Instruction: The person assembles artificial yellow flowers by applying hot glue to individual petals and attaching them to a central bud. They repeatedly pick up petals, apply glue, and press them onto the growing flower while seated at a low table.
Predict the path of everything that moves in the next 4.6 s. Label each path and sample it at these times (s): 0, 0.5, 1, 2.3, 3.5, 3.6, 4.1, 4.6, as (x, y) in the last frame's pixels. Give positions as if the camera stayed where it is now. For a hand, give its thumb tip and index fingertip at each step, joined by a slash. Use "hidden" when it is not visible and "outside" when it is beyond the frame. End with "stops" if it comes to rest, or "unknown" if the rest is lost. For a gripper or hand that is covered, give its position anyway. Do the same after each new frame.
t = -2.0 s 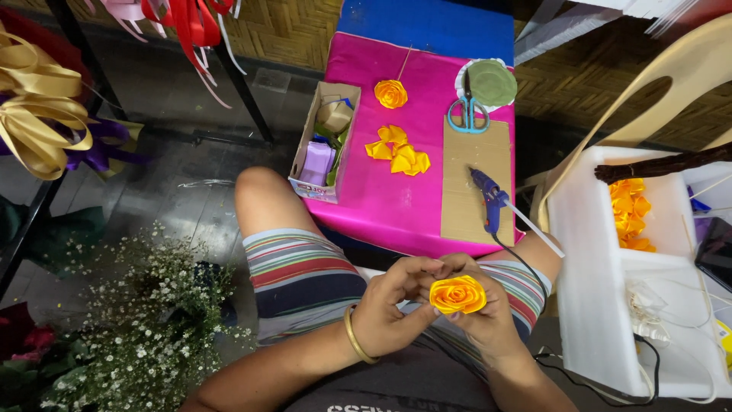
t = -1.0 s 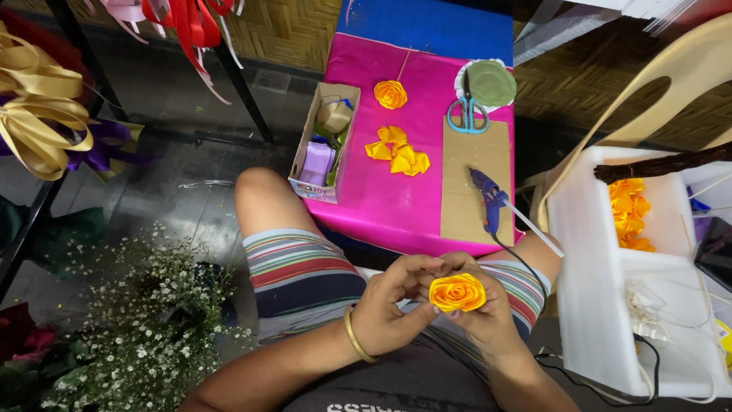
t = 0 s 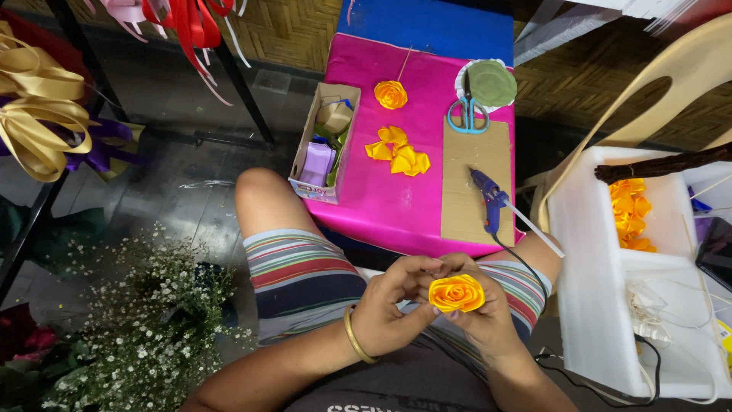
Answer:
yellow ribbon rose on a stick: (456, 294) (441, 284) (427, 303) (416, 308) (418, 290) (416, 288) (406, 288) (390, 265)
left hand: (441, 307)/(439, 265) (434, 300)/(435, 251) (439, 320)/(439, 290) (450, 343)/(436, 317) (433, 292)/(442, 286) (428, 286)/(435, 283) (418, 265)/(432, 267) (381, 235)/(410, 248)
right hand: (446, 309)/(440, 290) (444, 313)/(443, 258) (418, 304)/(420, 297) (409, 308)/(410, 292) (413, 284)/(412, 268) (411, 281)/(409, 266) (413, 282)/(424, 285) (408, 268)/(407, 259)

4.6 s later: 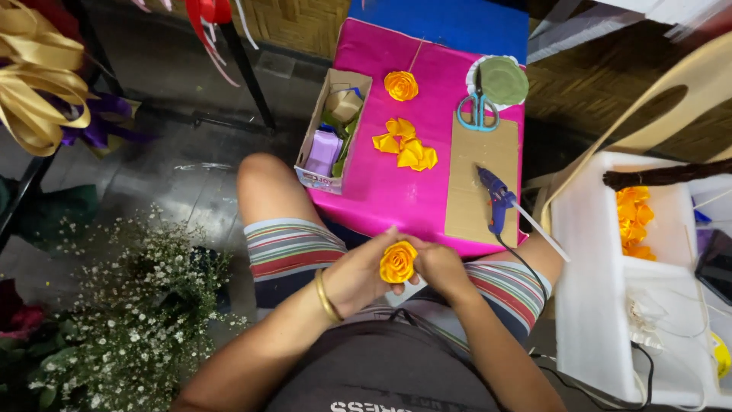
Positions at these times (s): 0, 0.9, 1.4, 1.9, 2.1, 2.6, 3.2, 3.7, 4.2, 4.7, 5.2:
yellow ribbon rose on a stick: (398, 262) (376, 244) (381, 232) stops
blue hot glue gun: (499, 197) (499, 197) (499, 197) (499, 197) (497, 193) (431, 220) (424, 222) (433, 220) (441, 217) (484, 200) (501, 196)
yellow ribbon petal: hidden (406, 154) (399, 210) stops
left hand: (395, 232)/(422, 246) (378, 225)/(390, 226) (375, 199)/(396, 213) stops
right hand: (414, 265)/(413, 255) (415, 163)/(415, 158) (409, 211)/(404, 195) (482, 218)/(496, 226) (480, 204)/(499, 206) (428, 227)/(442, 234) (417, 231)/(433, 232) (426, 232)/(443, 235) (434, 229)/(449, 229) (471, 207)/(478, 213) (490, 210)/(505, 222)

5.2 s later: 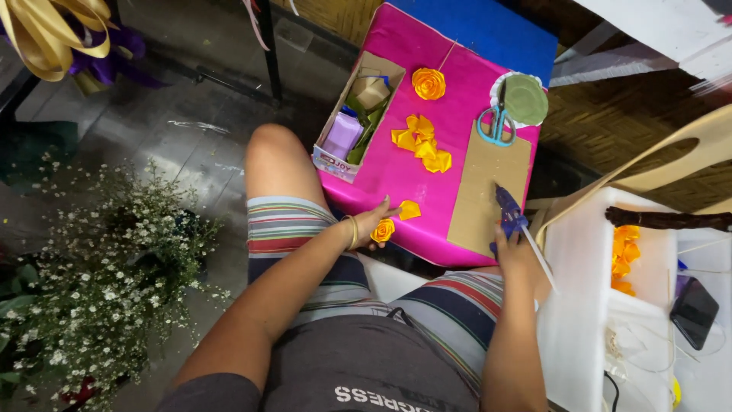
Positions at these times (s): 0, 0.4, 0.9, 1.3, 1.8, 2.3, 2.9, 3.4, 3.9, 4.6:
yellow ribbon rose on a stick: (382, 230) (381, 232) (379, 229) (444, 248) (505, 291) (522, 295) (525, 302) (518, 292) (472, 256) (479, 255)
yellow ribbon petal: (409, 209) (409, 209) (419, 201) (522, 234) (552, 287) (549, 292) (563, 300) (569, 296) (522, 258) (512, 261)
left hand: (387, 198)/(401, 210) (387, 199)/(400, 211) (390, 219)/(397, 219) (451, 258)/(455, 227) (506, 292)/(518, 271) (512, 295)/(533, 276) (499, 299)/(531, 268) (501, 294)/(526, 262) (482, 263)/(485, 249) (481, 256)/(476, 244)
right hand: (499, 226)/(509, 239) (428, 214)/(426, 202) (423, 208)/(425, 203) (519, 243)/(529, 251) (553, 298)/(567, 306) (549, 305)/(561, 309) (566, 310)/(571, 315) (564, 306)/(563, 290) (529, 268)/(515, 252) (514, 273)/(501, 266)

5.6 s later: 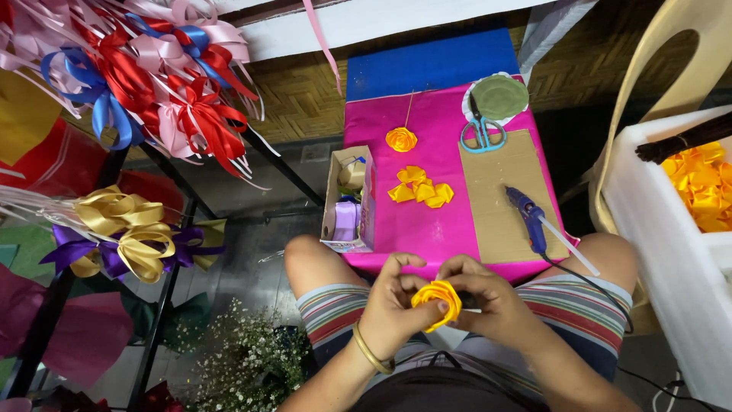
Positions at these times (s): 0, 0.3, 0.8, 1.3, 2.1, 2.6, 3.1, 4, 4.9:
yellow ribbon rose on a stick: (436, 306) (443, 316) (446, 322) (448, 323) (442, 307) (441, 306) (413, 285) (438, 300) (370, 292)
left hand: (444, 304)/(423, 270) (452, 318)/(432, 266) (454, 323)/(435, 269) (455, 325)/(436, 270) (448, 308)/(437, 280) (444, 309)/(440, 290) (425, 286)/(425, 269) (412, 268)/(442, 271) (361, 267)/(383, 274)
right hand: (442, 316)/(435, 286) (442, 331)/(432, 306) (440, 334)/(432, 310) (443, 334)/(437, 312) (468, 311)/(460, 273) (461, 293)/(458, 290) (507, 260)/(502, 251) (437, 310)/(435, 288) (435, 208)/(442, 209)

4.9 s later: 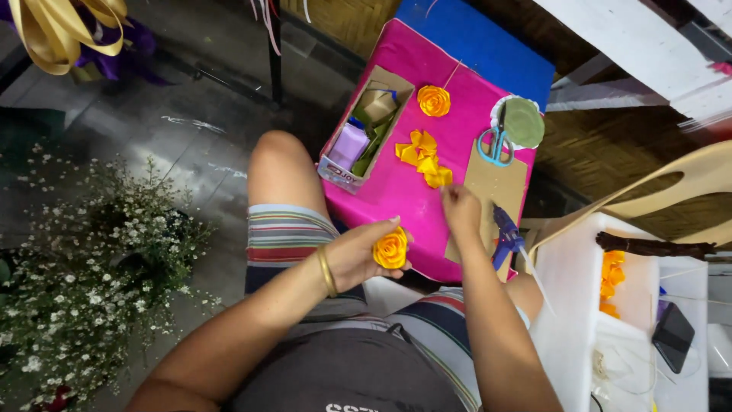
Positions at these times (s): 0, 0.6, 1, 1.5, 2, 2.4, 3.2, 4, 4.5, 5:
blue hot glue gun: (508, 235) (508, 235) (508, 235) (508, 235) (508, 235) (507, 233) (443, 240) (449, 240) (457, 241) (501, 231)
yellow ribbon petal: (428, 165) (428, 165) (428, 176) (417, 217) stops
left hand: (398, 220)/(410, 238) (393, 208)/(414, 235) (403, 237)/(401, 239) (403, 223)/(404, 224) (392, 210)/(402, 224) stops
right hand: (442, 189)/(445, 192) (440, 166)/(444, 169) (430, 169)/(435, 171) (428, 222)/(427, 223) (449, 237)/(449, 243) (490, 240)/(496, 251) (437, 250)/(449, 259) (442, 250)/(453, 256) (450, 251)/(461, 258) (486, 237)/(489, 243)

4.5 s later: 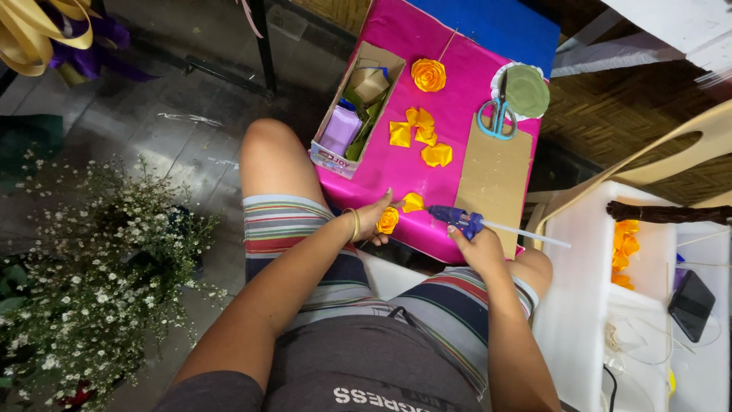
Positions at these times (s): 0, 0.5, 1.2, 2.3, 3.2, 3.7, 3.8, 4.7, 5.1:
yellow ribbon rose on a stick: (387, 220) (385, 220) (386, 219) (454, 264) (515, 322) (522, 322) (520, 320) (473, 260) (486, 264)
blue hot glue gun: (456, 219) (502, 206) (513, 205) stops
yellow ribbon petal: (413, 203) (413, 203) (413, 203) (537, 261) (555, 323) (550, 329) (547, 325) (527, 270) (523, 273)
left hand: (389, 189)/(403, 203) (388, 190)/(401, 203) (389, 190)/(401, 203) (459, 277)/(467, 237) (505, 322)/(532, 288) (510, 322)/(549, 287) (508, 318)/(546, 285) (482, 260)/(478, 252) (484, 258)/(469, 252)
right hand: (449, 229)/(462, 236) (486, 213)/(491, 218) (454, 221)/(457, 216) (541, 272)/(553, 277) (555, 331)/(570, 345) (547, 336)/(563, 346) (544, 333)/(557, 335) (528, 278)/(518, 268) (517, 285)/(508, 281)

